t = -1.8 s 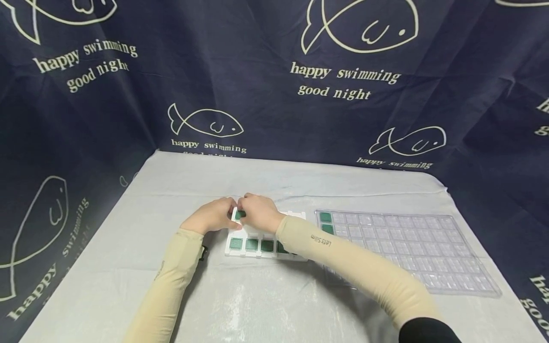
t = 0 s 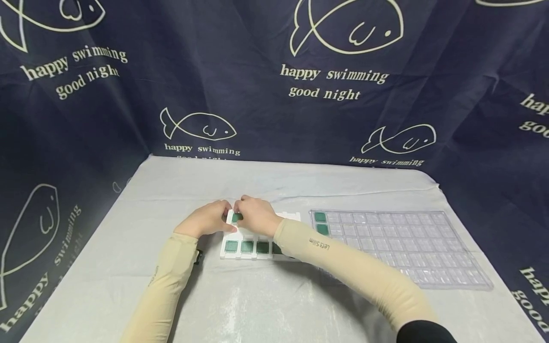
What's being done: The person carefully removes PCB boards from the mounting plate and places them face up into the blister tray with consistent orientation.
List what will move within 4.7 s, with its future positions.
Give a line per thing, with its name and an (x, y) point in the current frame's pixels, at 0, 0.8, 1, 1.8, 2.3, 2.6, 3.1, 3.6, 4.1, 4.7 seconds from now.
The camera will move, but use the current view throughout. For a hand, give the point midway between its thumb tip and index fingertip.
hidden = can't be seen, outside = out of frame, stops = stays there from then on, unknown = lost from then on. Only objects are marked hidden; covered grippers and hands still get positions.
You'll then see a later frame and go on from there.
small green square PCB board: (237, 218) (246, 223) (250, 224) (261, 232) (269, 236) (274, 238) (280, 240) (282, 241) (287, 245) (296, 248)
right hand: (241, 219) (250, 225) (253, 227) (265, 236) (272, 239) (278, 240) (284, 242) (288, 244) (293, 247) (302, 252)

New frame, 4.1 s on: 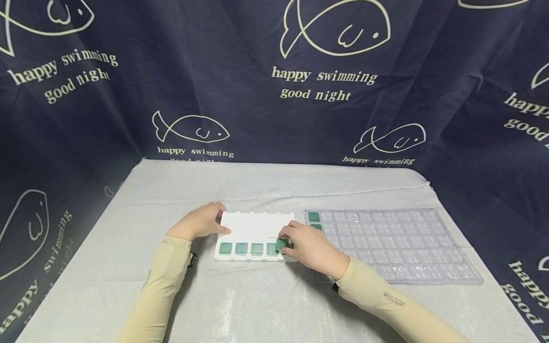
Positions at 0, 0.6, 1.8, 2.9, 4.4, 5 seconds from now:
small green square PCB board: (281, 245) (290, 248) (311, 254) (321, 259) (324, 272) (323, 272)
right hand: (287, 247) (296, 251) (316, 257) (327, 262) (330, 275) (330, 275)

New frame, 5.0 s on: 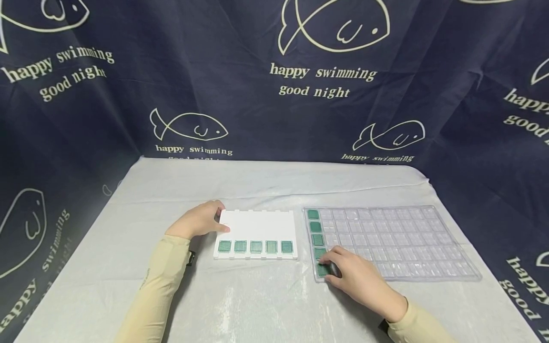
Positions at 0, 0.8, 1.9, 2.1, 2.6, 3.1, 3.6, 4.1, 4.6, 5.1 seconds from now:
small green square PCB board: (287, 247) (287, 247) (287, 247) (287, 247) (287, 245) (287, 245) (287, 245) (288, 243) (289, 240) (293, 236)
right hand: (329, 273) (322, 263) (294, 245) (292, 246) (291, 250) (291, 249) (291, 249) (292, 246) (293, 243) (297, 239)

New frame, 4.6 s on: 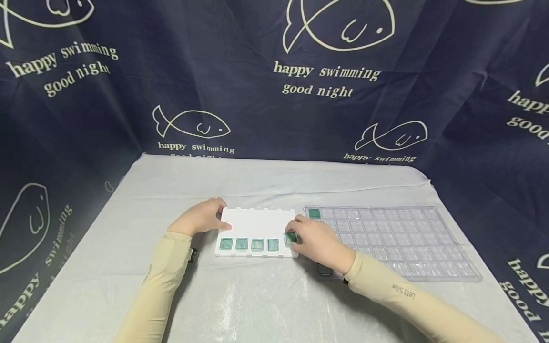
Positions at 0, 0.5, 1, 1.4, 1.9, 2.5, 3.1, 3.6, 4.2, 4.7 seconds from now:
small green square PCB board: (291, 238) (294, 234) (301, 231) (306, 231) (312, 229) (314, 228) (314, 227) (316, 225) (321, 220) (325, 216)
right hand: (294, 241) (299, 238) (306, 235) (311, 234) (316, 231) (319, 231) (319, 229) (321, 227) (326, 221) (330, 217)

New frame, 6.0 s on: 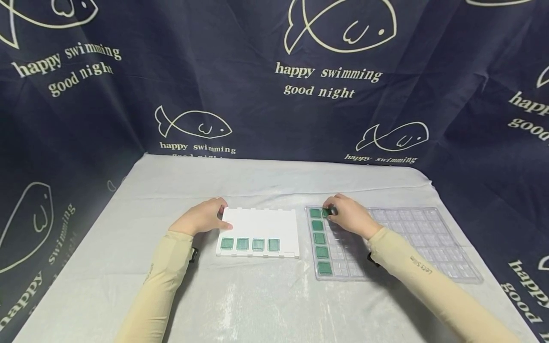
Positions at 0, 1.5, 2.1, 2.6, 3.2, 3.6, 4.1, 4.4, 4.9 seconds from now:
right hand: (332, 214) (331, 215) (332, 216) (331, 216) (330, 216) (326, 216) (322, 218) (316, 218) (308, 222)

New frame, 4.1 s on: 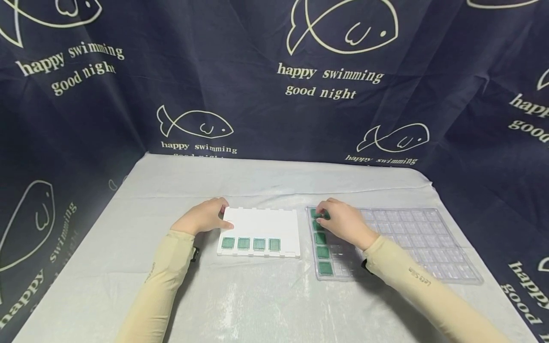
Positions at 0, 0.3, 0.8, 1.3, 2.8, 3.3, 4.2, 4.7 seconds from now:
right hand: (323, 218) (317, 219) (309, 222) (300, 226) (276, 247) stops

